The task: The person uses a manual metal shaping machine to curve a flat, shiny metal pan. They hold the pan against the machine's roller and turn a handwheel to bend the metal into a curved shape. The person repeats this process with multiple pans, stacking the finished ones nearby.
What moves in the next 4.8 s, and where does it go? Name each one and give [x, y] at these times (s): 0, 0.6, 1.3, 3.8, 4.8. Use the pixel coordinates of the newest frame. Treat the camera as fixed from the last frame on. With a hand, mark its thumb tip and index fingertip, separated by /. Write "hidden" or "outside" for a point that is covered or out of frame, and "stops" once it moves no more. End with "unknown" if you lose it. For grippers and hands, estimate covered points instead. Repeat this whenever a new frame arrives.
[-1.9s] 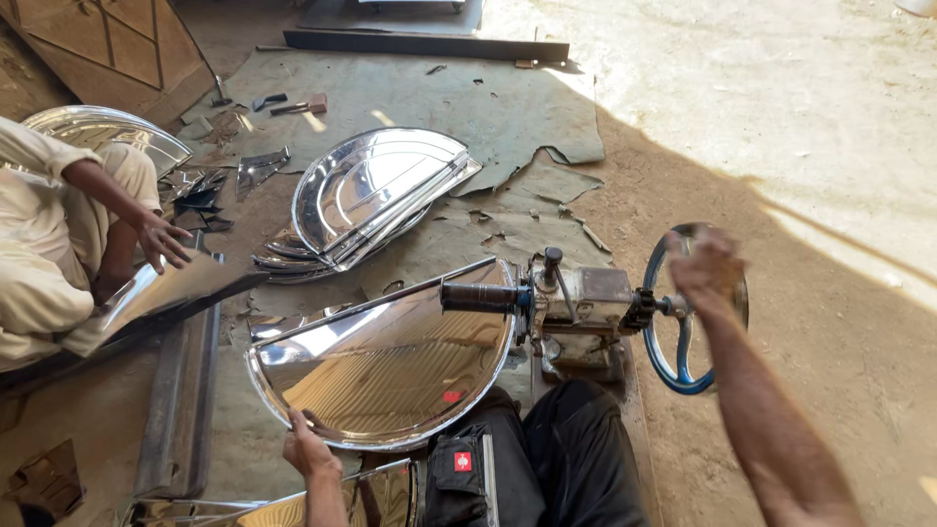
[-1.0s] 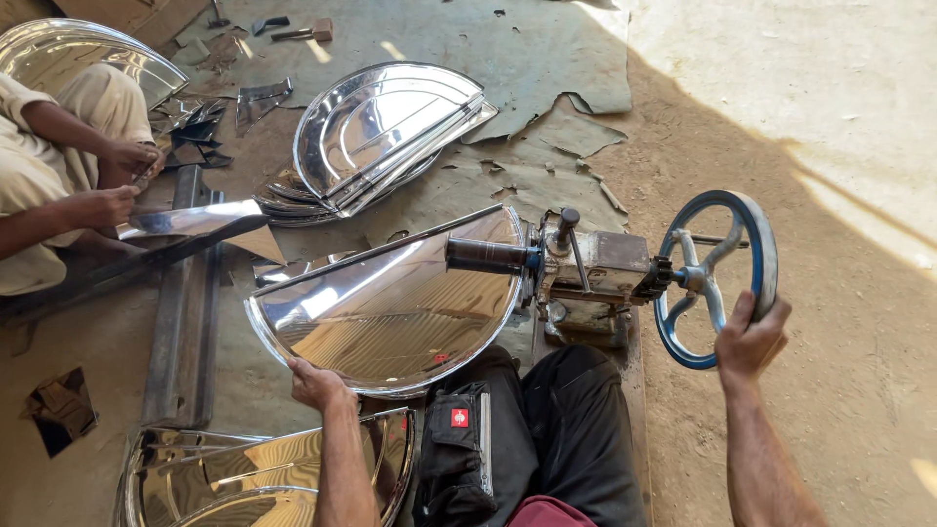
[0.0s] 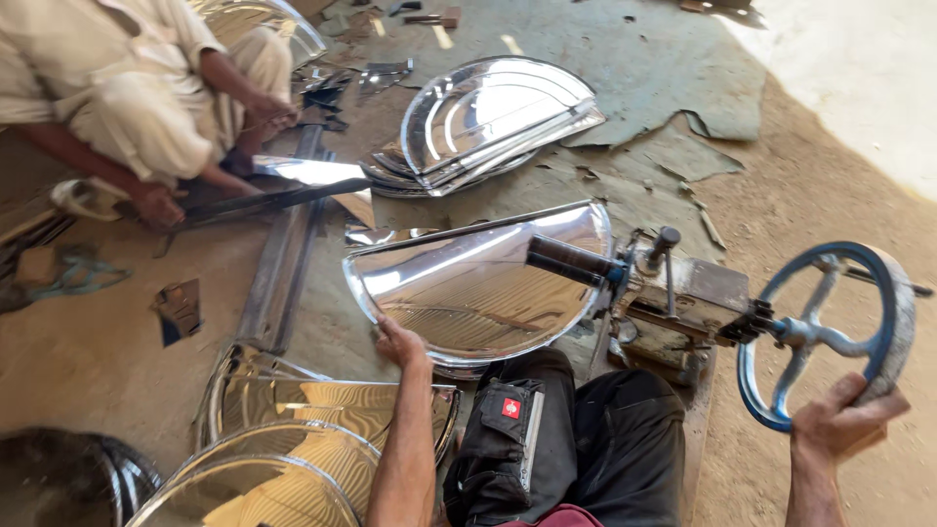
metal screw lever with knob: [669, 271] [669, 271] [653, 258] [646, 271] [646, 271]
shiny semicircular metal pan: [483, 288] [488, 286] [488, 286] [508, 278] [524, 268]
left hand: [375, 312]/[389, 316] [395, 250]/[374, 244] [400, 252]/[381, 261] [409, 289]/[401, 303] [433, 304]/[425, 318]
right hand: [856, 378]/[867, 382] [787, 263]/[814, 252] [657, 247]/[666, 234] [881, 291]/[902, 302] [883, 314]/[893, 329]

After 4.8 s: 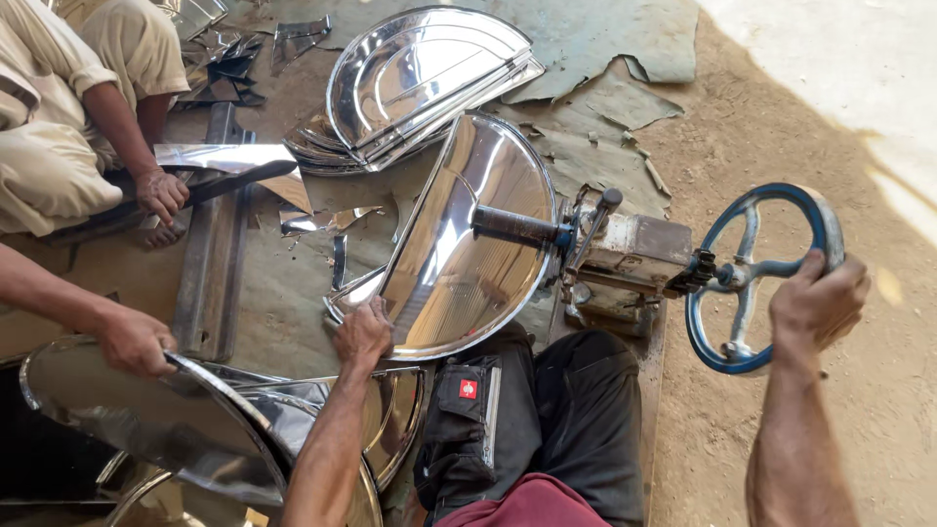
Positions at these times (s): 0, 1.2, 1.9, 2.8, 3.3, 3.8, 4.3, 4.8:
shiny semicircular metal pan: [468, 242] [475, 223] [472, 223] [470, 200] [466, 199] [464, 193] [458, 188] [439, 168]
left hand: [375, 292]/[371, 307] [439, 285]/[446, 308] [443, 273]/[454, 287] [448, 261]/[459, 282] [457, 249]/[469, 273] [416, 175]/[425, 189] [413, 181]/[415, 192] [407, 186]/[416, 201]
right hand: [815, 252]/[825, 265] [774, 332]/[788, 342] [826, 256]/[835, 262] unknown

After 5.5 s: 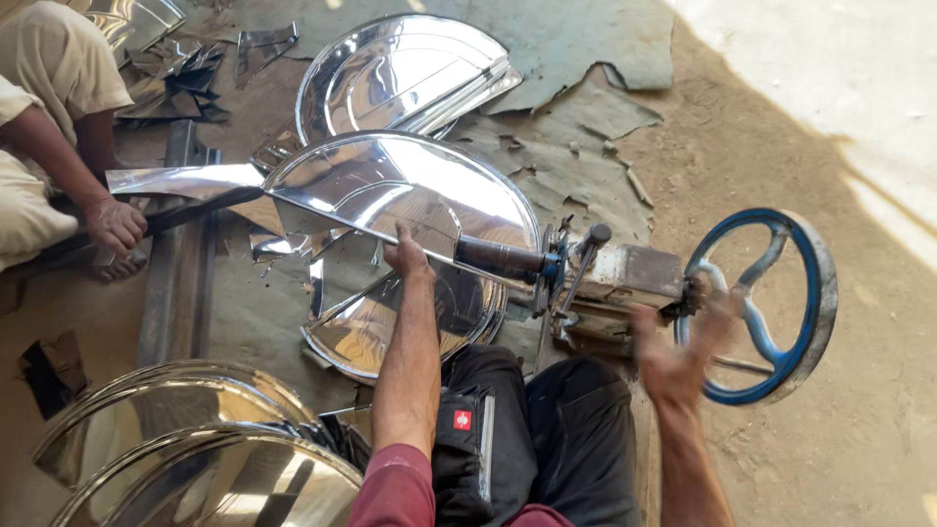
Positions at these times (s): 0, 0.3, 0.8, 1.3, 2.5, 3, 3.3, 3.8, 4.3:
shiny semicircular metal pan: [410, 198] [411, 198] [398, 192] [328, 209] [412, 393] [441, 369] [521, 323] [623, 308] [605, 345]
shiny semicircular metal pan: hidden hidden hidden hidden [93, 519] [92, 505] [86, 508] [122, 473] [393, 293]
left hand: [396, 219]/[398, 220] [434, 237]/[403, 211] [425, 235]/[391, 209] [356, 242]/[331, 232] outside outside [147, 513]/[168, 501] [277, 525]/[264, 521] [347, 386]/[346, 376]
right hand: [641, 309]/[730, 282] [569, 305]/[557, 296] [562, 256]/[563, 246] [565, 253]/[571, 238] [480, 417]/[472, 408] [513, 395]/[517, 400] [601, 386]/[600, 384] [707, 421]/[701, 396] [681, 436]/[669, 412]

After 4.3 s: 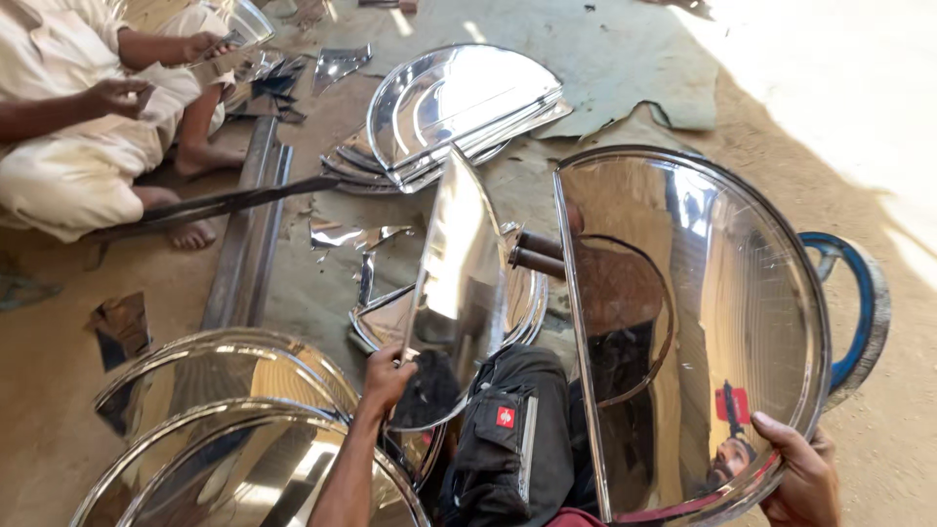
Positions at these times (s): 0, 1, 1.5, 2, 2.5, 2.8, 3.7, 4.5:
shiny semicircular metal pan: [688, 334] [618, 417] [625, 427] stops
shiny semicircular metal pan: [454, 285] [513, 267] [513, 267] [513, 267] [513, 267] [513, 267] hidden hidden
shiny semicircular metal pan: [242, 476] [265, 519] [243, 511] [254, 507] [368, 299] [486, 253] [488, 265] [488, 265]
shiny semicircular metal pan: hidden [236, 395] [236, 395] [236, 395] [236, 395] [236, 395] [268, 460] [305, 434]
left hand: [419, 359]/[417, 351] outside outside outside [354, 344]/[327, 320] [456, 259]/[423, 241] outside [308, 513]/[290, 505]
right hand: [765, 420]/[750, 400] [644, 415]/[651, 399] [347, 481]/[384, 436] [358, 514]/[361, 518] [420, 478]/[427, 463] [424, 459]/[441, 446] [364, 508]/[375, 486] [382, 483]/[389, 481]

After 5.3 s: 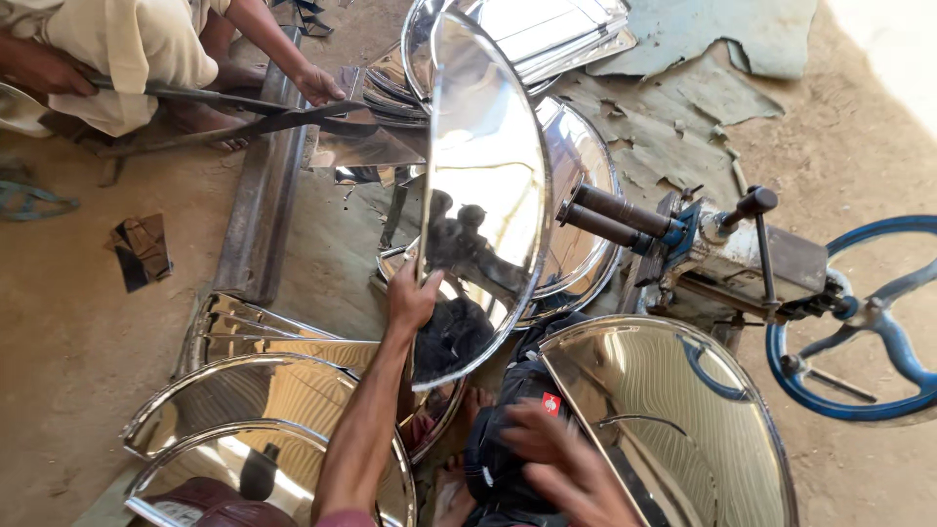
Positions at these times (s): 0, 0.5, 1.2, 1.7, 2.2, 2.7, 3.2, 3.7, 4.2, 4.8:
metal screw lever with knob: [764, 252] [764, 252] [764, 252] [764, 252] [764, 252] [751, 222] [760, 225] [771, 247] stops
shiny semicircular metal pan: [674, 425] [674, 425] [319, 493] [255, 515] [403, 473] stops
shiny semicircular metal pan: [483, 198] [532, 234] [532, 234] [532, 234] [552, 215] [565, 202] [531, 225] [434, 300] [424, 303] [434, 357]
left hand: [440, 271]/[430, 266] [495, 332]/[491, 325] [340, 489]/[353, 484] [335, 489]/[277, 502] [479, 263]/[452, 246] [503, 231]/[487, 236] [457, 274]/[450, 276] [230, 401]/[240, 397] [247, 420]/[273, 375] [347, 360]/[328, 355]
right hand: [537, 473]/[530, 413] [683, 432]/[691, 421] [439, 415]/[442, 414] [642, 384]/[643, 367] [893, 280]/outside [730, 240]/[769, 215] [750, 244]/[769, 225] [567, 253]/[535, 245] [570, 279]/[546, 271] [521, 264]/[498, 287]

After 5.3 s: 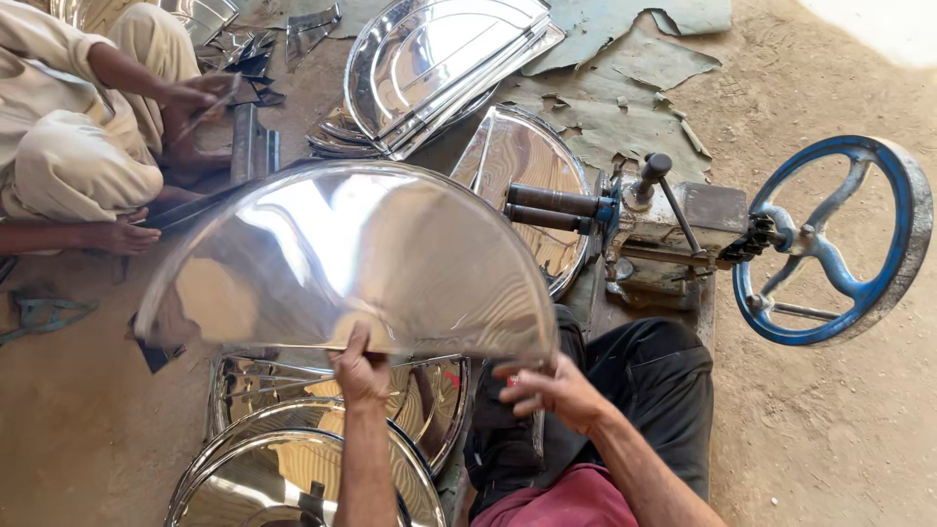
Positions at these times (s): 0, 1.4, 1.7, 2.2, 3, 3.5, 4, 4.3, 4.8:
metal screw lever with knob: [674, 205] [674, 205] [674, 205] [674, 205] [675, 208] [616, 196] [626, 163] [655, 146] [672, 197]
shiny semicircular metal pan: [351, 263] [399, 373] [397, 351] [401, 282] [403, 251] [412, 254] [423, 254] [422, 260] [416, 268]
left hand: [361, 324]/[356, 318] [351, 336]/[337, 338] [346, 308]/[316, 285] [310, 344]/[272, 343] [332, 303]/[294, 302] [340, 309]/[301, 306] [344, 309]/[305, 308] [347, 309]/[303, 307] [348, 317]/[308, 316]
right hand: [527, 375]/[518, 352] [512, 307]/[485, 320] [509, 301]/[499, 307] [533, 276]/[515, 276] [677, 241]/[692, 234] [633, 147]/[641, 190] [602, 131]/[618, 166] [658, 103]/[647, 137] [683, 260]/[683, 225]

